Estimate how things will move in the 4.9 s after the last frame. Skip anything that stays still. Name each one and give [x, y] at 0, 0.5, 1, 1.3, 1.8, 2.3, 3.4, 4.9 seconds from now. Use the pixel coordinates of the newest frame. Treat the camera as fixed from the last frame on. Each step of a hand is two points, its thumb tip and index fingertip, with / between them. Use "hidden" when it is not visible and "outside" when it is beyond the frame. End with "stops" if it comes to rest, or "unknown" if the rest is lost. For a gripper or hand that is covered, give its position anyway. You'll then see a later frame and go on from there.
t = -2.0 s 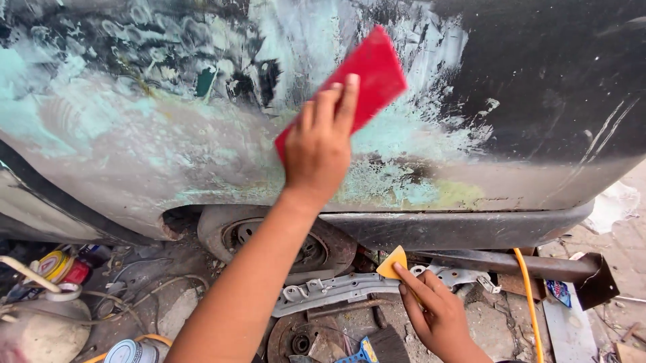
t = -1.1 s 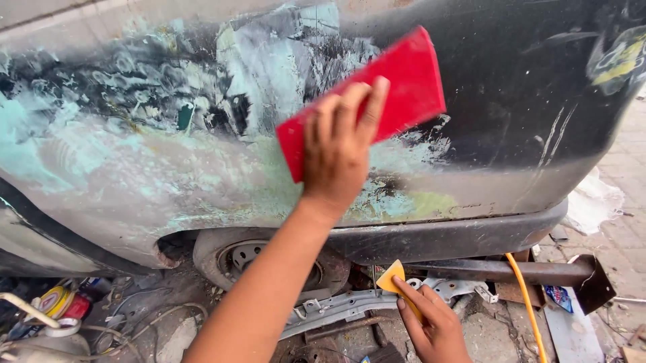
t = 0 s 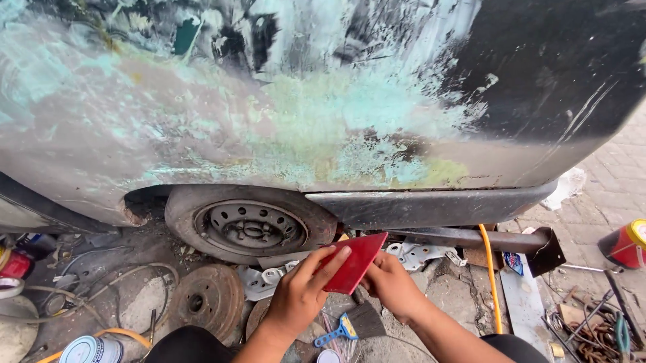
red rectangular putty spreader: [352, 262] [292, 264] [320, 256] [309, 275] [335, 269] [320, 263] [343, 58] [373, 235]
small yellow plastic scraper: [344, 240] [315, 261] [330, 267] [320, 266] [342, 250] [368, 38] [398, 241] [397, 266]
left hand: [314, 280]/[344, 251] [287, 268]/[291, 280] [307, 280]/[308, 256] [305, 278]/[306, 291] [318, 296]/[327, 261] [313, 279]/[314, 278] [335, 74]/[352, 22] [363, 251]/[372, 226]
right hand: [354, 260]/[367, 280] [333, 280]/[317, 260] [339, 275]/[325, 266] [339, 285]/[325, 262] [347, 268]/[338, 272] [398, 62]/[367, 35] [408, 265]/[401, 240] [410, 276]/[395, 266]

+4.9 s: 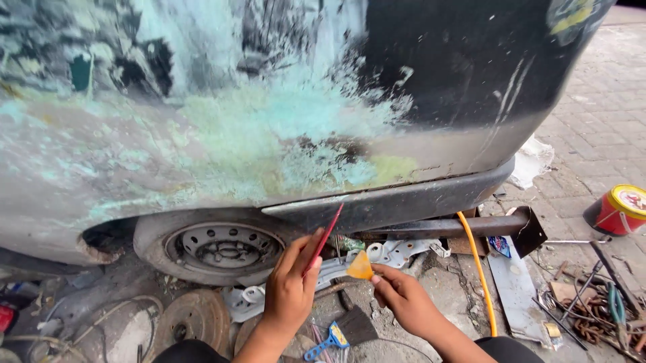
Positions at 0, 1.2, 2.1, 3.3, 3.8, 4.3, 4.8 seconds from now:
red rectangular putty spreader: [322, 242] [302, 304] [286, 299] [285, 293] [265, 275] [238, 251] [387, 13]
small yellow plastic scraper: [362, 268] [312, 272] [305, 280] [310, 263] [340, 133] [358, 70] [362, 225]
left hand: [315, 260]/[320, 233] [284, 315]/[301, 290] [277, 319]/[284, 283] [282, 302]/[282, 306] unknown
right hand: [374, 278]/[361, 269] [326, 293]/[315, 287] [314, 286]/[304, 290] [329, 280]/[315, 261] [360, 160]/[343, 135] [389, 104]/[367, 76] [373, 247]/[368, 221]

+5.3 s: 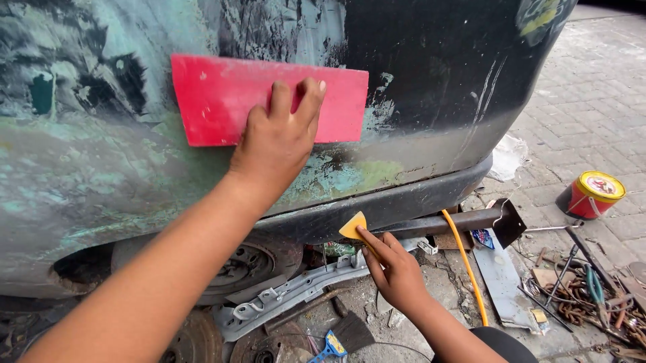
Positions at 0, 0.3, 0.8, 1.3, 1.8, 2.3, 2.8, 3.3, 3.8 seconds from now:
red rectangular putty spreader: [270, 102] [280, 199] [292, 281] [212, 285] [281, 291] [281, 318] [281, 301] [279, 295] [276, 292]
small yellow plastic scraper: [356, 229] [375, 220] [329, 256] [306, 280] [323, 248] [314, 287] [304, 284] [313, 263] [400, 148]
left hand: [305, 119]/[320, 83] [280, 211]/[293, 177] [275, 313]/[282, 276] [223, 301]/[229, 293] [276, 316]/[281, 306] [284, 325]/[277, 294] [280, 314]/[281, 336] [267, 325]/[278, 288] [273, 310]/[276, 294]
right hand: [367, 253]/[361, 227] [378, 242]/[375, 218] [343, 265]/[327, 253] [322, 293]/[311, 283] [333, 270]/[321, 252] [324, 292]/[314, 298] [328, 302]/[311, 280] [332, 270]/[315, 264] [408, 169]/[403, 149]

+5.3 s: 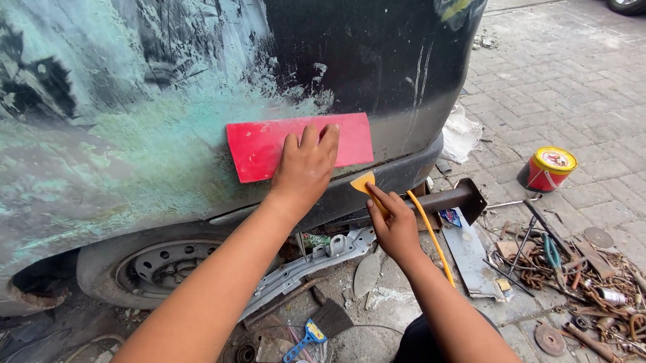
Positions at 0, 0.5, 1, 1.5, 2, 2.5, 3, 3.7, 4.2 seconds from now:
red rectangular putty spreader: [300, 147] [295, 251] [241, 279] [245, 273] [228, 277] [145, 202] [83, 29] outside [194, 248]
small yellow plastic scraper: [366, 186] [305, 259] [272, 261] [240, 204] [163, 23] [350, 105] [315, 173] [251, 192] [192, 227]
left hand: [323, 156]/[334, 134] [280, 279]/[287, 242] [231, 281]/[238, 277] [234, 296]/[232, 267] [224, 294]/[227, 283] [170, 206]/[179, 170] [153, 78]/[170, 41] [38, 151]/[58, 114] [197, 270]/[198, 250]
right hand: [371, 205]/[368, 185] [313, 260]/[307, 263] [296, 275]/[276, 260] [252, 216]/[238, 212] [213, 43]/[165, 19] [373, 129]/[352, 105] [344, 189]/[317, 175] [279, 207]/[251, 191] [209, 224]/[207, 238]

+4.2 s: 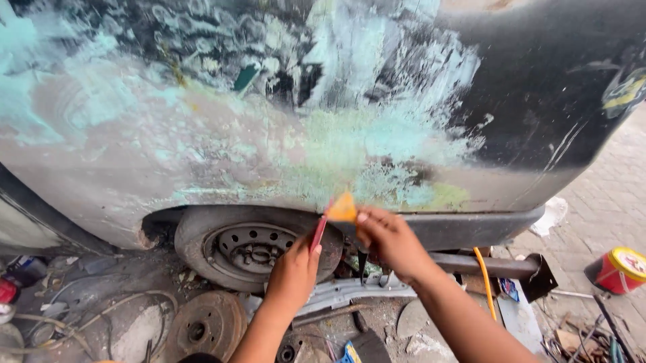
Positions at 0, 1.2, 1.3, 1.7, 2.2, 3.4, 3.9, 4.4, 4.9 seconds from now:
red rectangular putty spreader: [320, 230] [279, 244] [272, 240] [293, 244] [302, 222] [303, 96] [310, 221] [310, 278] [307, 266]
small yellow plastic scraper: [345, 211] [361, 231] [354, 204] [370, 96] [369, 98] [394, 227] [360, 240] [331, 240] [337, 243]
left hand: [319, 249]/[322, 232] [286, 258]/[286, 255] [280, 255]/[278, 243] [297, 257]/[299, 250] [304, 230]/[304, 230] [330, 129]/[352, 112] [294, 241]/[305, 208] [309, 285]/[311, 280] [301, 293]/[306, 261]
right hand: [360, 213]/[355, 223] [375, 248]/[360, 230] [368, 224]/[354, 205] [402, 116]/[373, 95] [398, 118]/[374, 97] [414, 250]/[399, 229] [376, 249]/[363, 240] [355, 266]/[341, 240] [354, 252]/[347, 255]

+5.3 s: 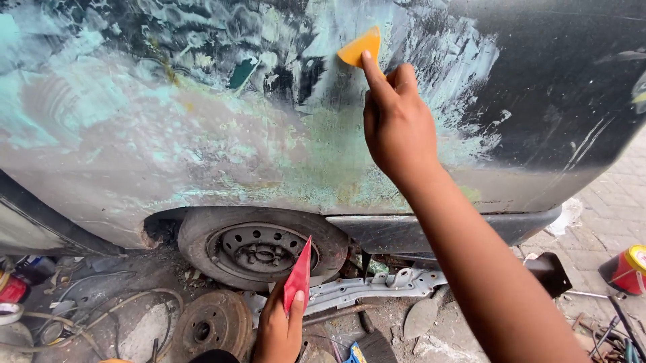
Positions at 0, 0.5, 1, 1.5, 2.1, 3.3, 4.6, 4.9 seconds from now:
red rectangular putty spreader: [298, 279] [291, 173] [313, 152] [308, 157] [311, 154] [337, 231] [321, 82] [306, 152]
small yellow plastic scraper: [363, 52] [348, 285] [370, 294] [365, 298] [355, 315] [353, 321] [339, 343] [348, 336]
left hand: [297, 297]/[293, 276] [307, 177]/[318, 138] [328, 160]/[353, 133] [323, 166]/[348, 140] [316, 151]/[327, 147] [331, 212]/[335, 205] [348, 99]/[372, 69] [321, 167]/[343, 145]
right hand: [375, 103]/[366, 64] [362, 308]/[347, 287] [383, 317]/[371, 294] [378, 319]/[367, 297] [368, 335]/[357, 315] [368, 343]/[354, 322] outside/[338, 344] [361, 358]/[348, 335]

